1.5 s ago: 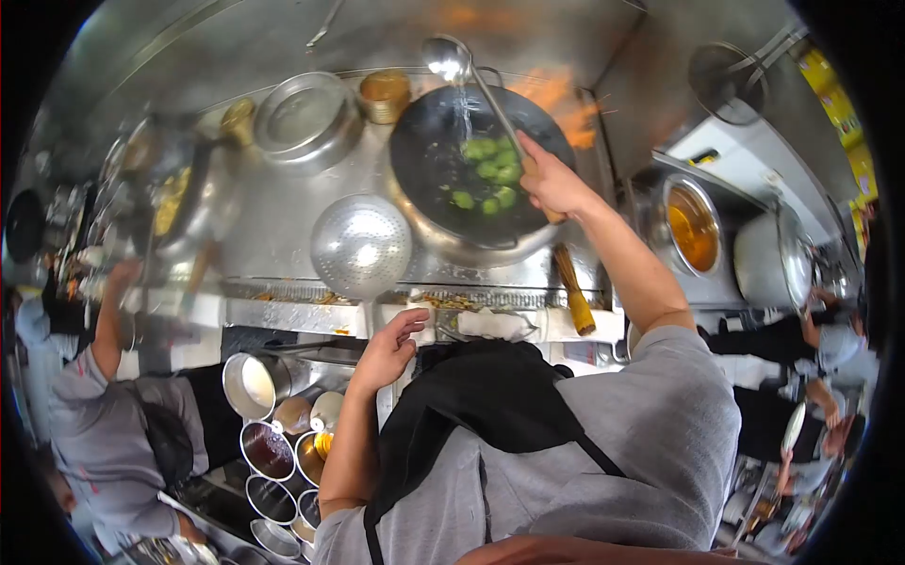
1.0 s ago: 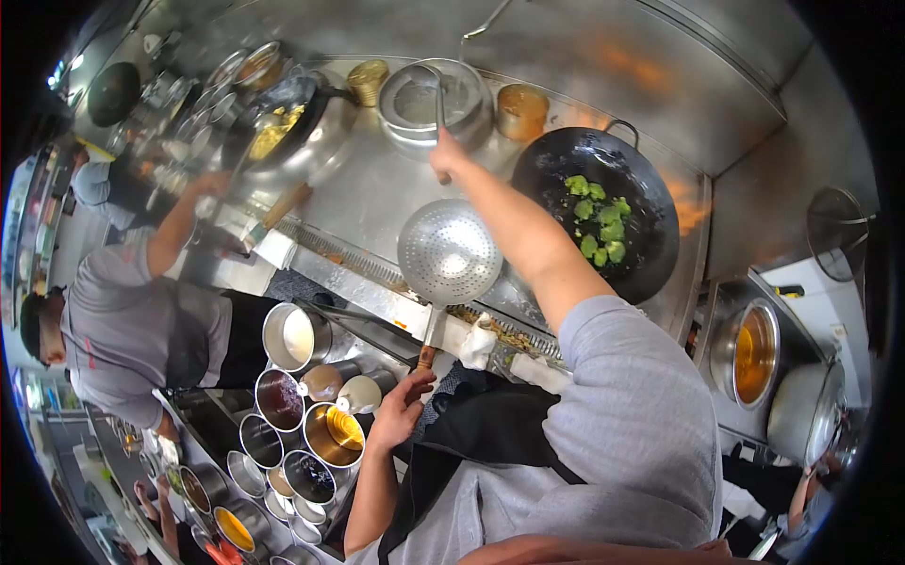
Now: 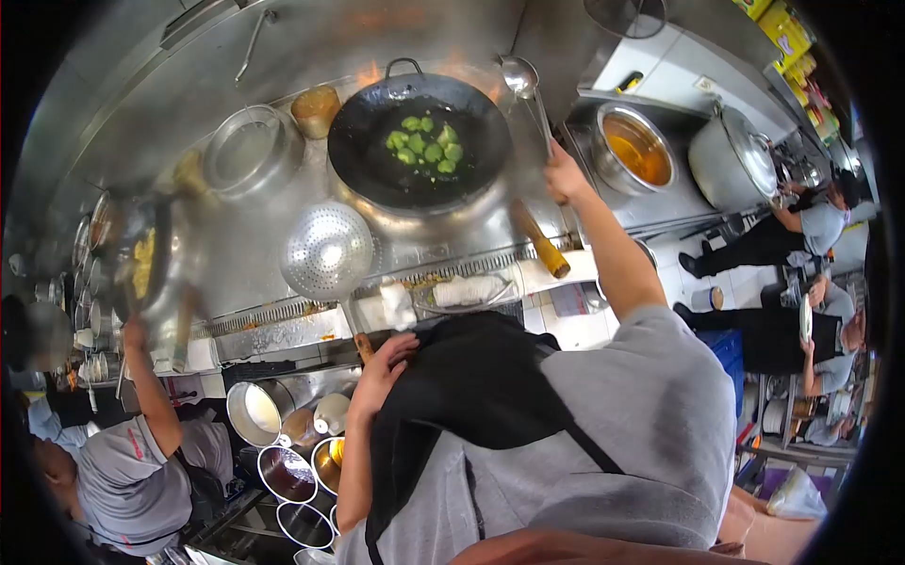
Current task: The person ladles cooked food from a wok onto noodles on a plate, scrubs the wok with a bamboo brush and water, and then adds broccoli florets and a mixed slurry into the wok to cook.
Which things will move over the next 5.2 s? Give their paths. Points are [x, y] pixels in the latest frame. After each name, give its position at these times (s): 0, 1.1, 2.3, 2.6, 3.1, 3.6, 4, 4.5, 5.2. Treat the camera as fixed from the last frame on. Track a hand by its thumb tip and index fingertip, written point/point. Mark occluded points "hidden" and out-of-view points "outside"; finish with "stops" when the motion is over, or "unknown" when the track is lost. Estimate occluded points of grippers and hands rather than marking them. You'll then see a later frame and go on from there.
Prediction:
long steel ladle with wooden handle: [540, 116] [562, 229] stops
steel cup of white powder: hidden hidden outside outside outside outside outside outside [491, 548]
small metal spoon: hidden hidden hidden hidden outside outside outside outside [489, 531]
left hand: [405, 367]/[412, 338] [478, 428]/[463, 410] outside outside outside outside outside outside [512, 551]/[504, 559]
right hand: [545, 173]/[551, 140] [498, 344]/[490, 345] outside outside outside outside outside outside [485, 532]/[484, 532]

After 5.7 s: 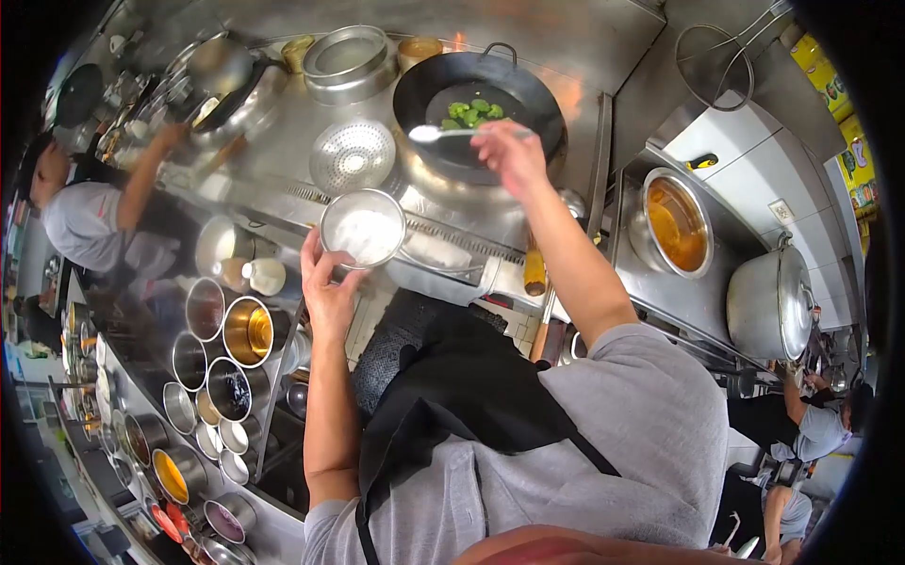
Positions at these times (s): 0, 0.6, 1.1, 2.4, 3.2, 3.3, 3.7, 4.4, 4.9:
long steel ladle with wooden handle: [560, 268] [560, 268] [560, 268] [560, 268] [560, 268] [557, 268] [556, 265] [668, 266] [690, 226]
steel cup of white powder: [362, 229] [317, 331] [265, 408] hidden hidden hidden hidden hidden hidden
small metal spoon: [460, 133] [470, 154] [280, 366] hidden hidden hidden hidden hidden hidden
white kitchen towel: [436, 253] [436, 253] [436, 253] [436, 253] [450, 297] [438, 288] [416, 296] [416, 292] [428, 283]
left hand: [363, 273]/[352, 260] [334, 363]/[319, 359] [295, 429]/[276, 431] [177, 537]/[165, 543] [470, 325]/[469, 320] [453, 317]/[447, 307] [395, 339]/[380, 335] [371, 321]/[372, 314] [343, 348]/[342, 353]
right hand: [494, 129]/[484, 129] [461, 152]/[453, 156] [274, 352]/[271, 353] [473, 324]/[493, 311] [493, 340]/[489, 340] [547, 315]/[548, 306] [531, 334]/[544, 323] [632, 318]/[659, 300] [657, 314]/[681, 283]

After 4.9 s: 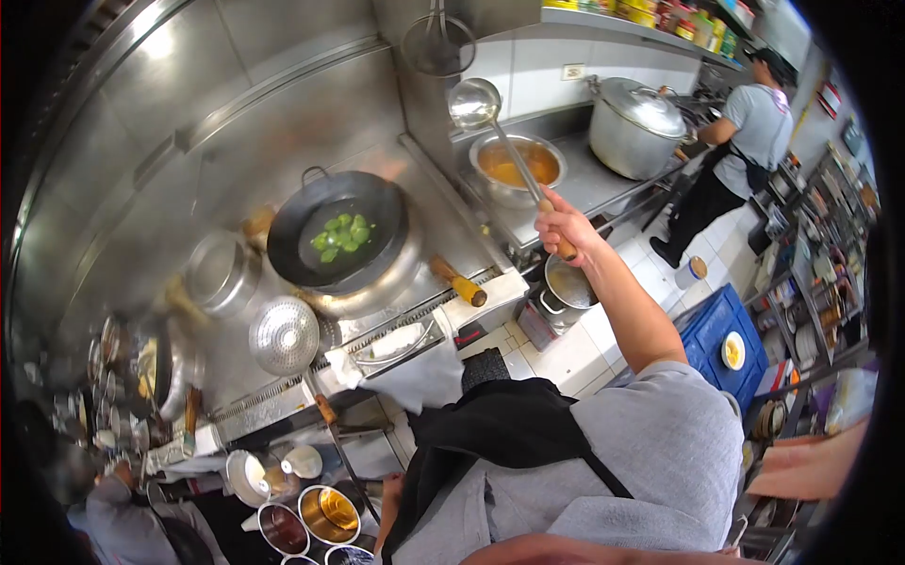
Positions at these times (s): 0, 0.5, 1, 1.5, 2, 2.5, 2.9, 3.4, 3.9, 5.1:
long steel ladle with wooden handle: [512, 155] [387, 226] [381, 218] [371, 235] [372, 241] [356, 230] [399, 233] [492, 266] [494, 280] [494, 280]
left hand: [405, 468]/[408, 472] [409, 466]/[406, 460] [436, 518]/[431, 514] [434, 521]/[428, 518] [433, 519]/[432, 518] [438, 522]/[438, 522] [422, 482]/[422, 480] [453, 439]/[451, 439] [470, 463]/[466, 458] [604, 369]/[601, 370]
right hand: [539, 218]/[538, 189] [429, 272]/[415, 238] [425, 263]/[405, 233] [399, 267]/[393, 242] [395, 275]/[392, 255] [392, 266]/[379, 237] [465, 262]/[442, 241] [534, 317]/[518, 287] [550, 277]/[537, 267] [598, 16]/[592, 9]

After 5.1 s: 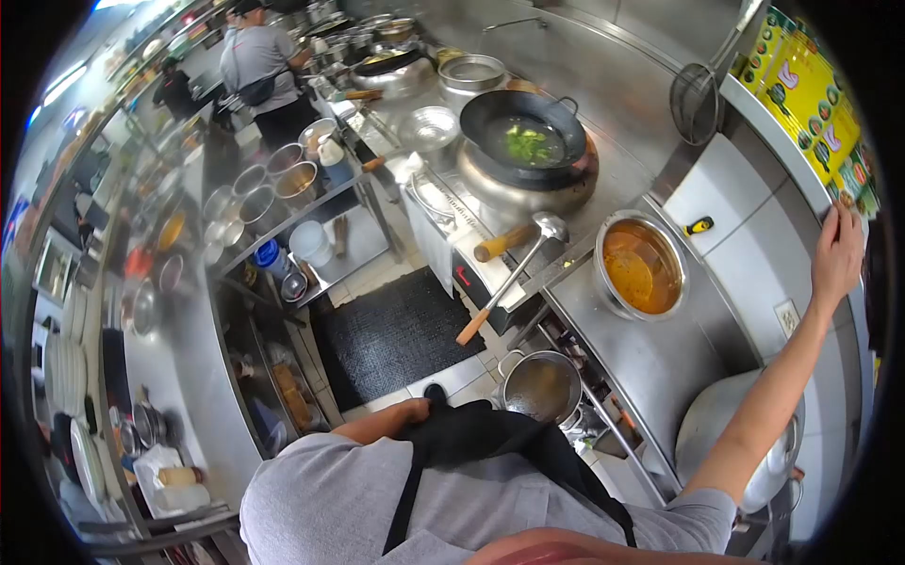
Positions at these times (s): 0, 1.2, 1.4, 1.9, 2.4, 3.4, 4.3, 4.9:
left hand: [429, 418]/[430, 418] [493, 519]/[493, 511] [494, 532]/[495, 523] outside/[505, 556] [289, 510]/[271, 495] [342, 521]/[322, 520] [474, 497]/[471, 493] [306, 526]/[295, 516]
right hand: [834, 209]/[837, 199] [820, 216]/[827, 208] [823, 212]/[826, 214] [823, 215]/[831, 197] [823, 216]/[833, 192] [833, 217]/[841, 198] [831, 234]/[843, 213] [820, 217]/[830, 193]

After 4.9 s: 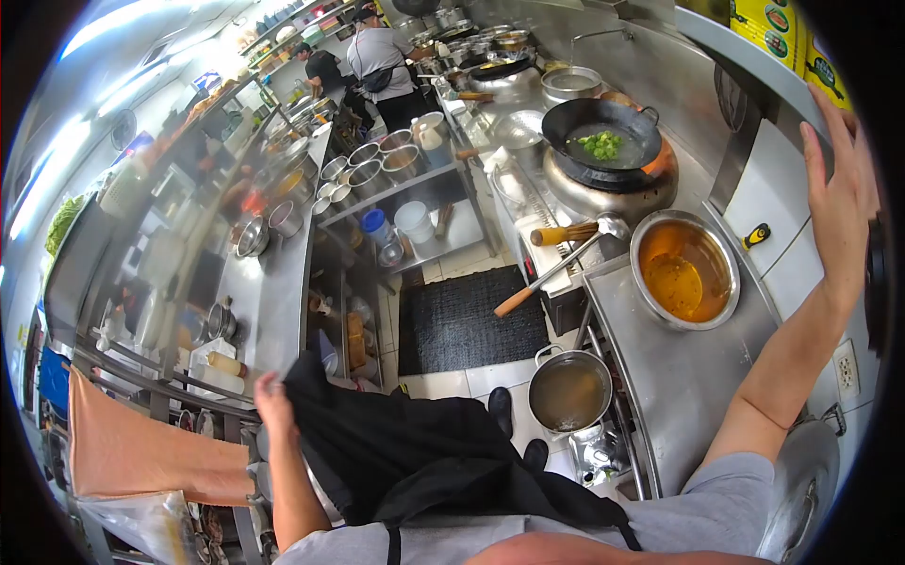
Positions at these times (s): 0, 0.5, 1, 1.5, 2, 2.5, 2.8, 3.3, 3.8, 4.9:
left hand: [282, 386]/[279, 375] [265, 407]/[250, 409] [416, 339]/[418, 320] [443, 349]/[451, 329] [450, 351]/[458, 331] [442, 350]/[455, 331] [435, 342]/[449, 325] [432, 339]/[446, 321] [432, 339]/[447, 323] [447, 332]/[461, 317]

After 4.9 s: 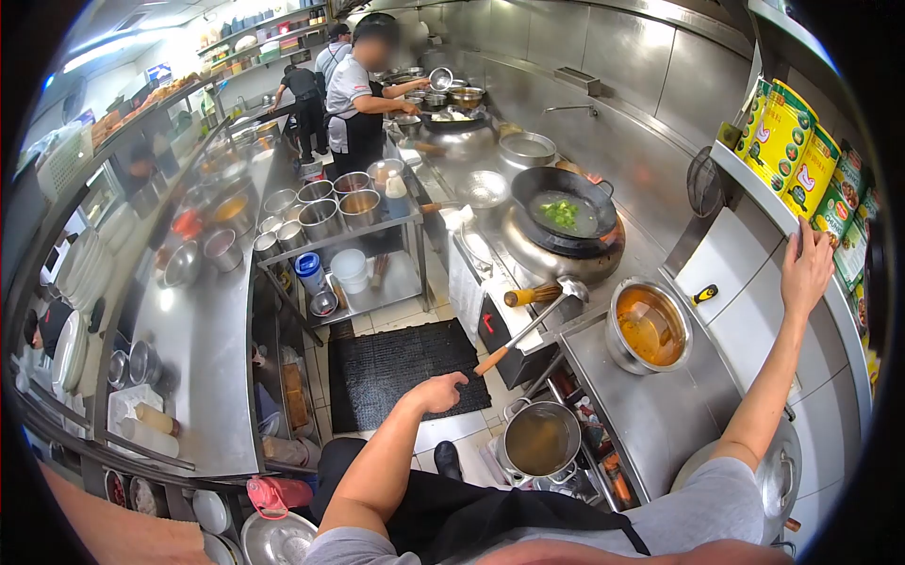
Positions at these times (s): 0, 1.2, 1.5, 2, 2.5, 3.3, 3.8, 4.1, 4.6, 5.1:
left hand: [455, 395]/[464, 379] [446, 402]/[455, 385] [445, 400]/[454, 381] [444, 407]/[454, 389] [440, 403]/[456, 387] [474, 402]/[479, 385] [493, 477]/[498, 464] [495, 478]/[499, 463] [371, 394]/[361, 370] [509, 469]/[514, 450]

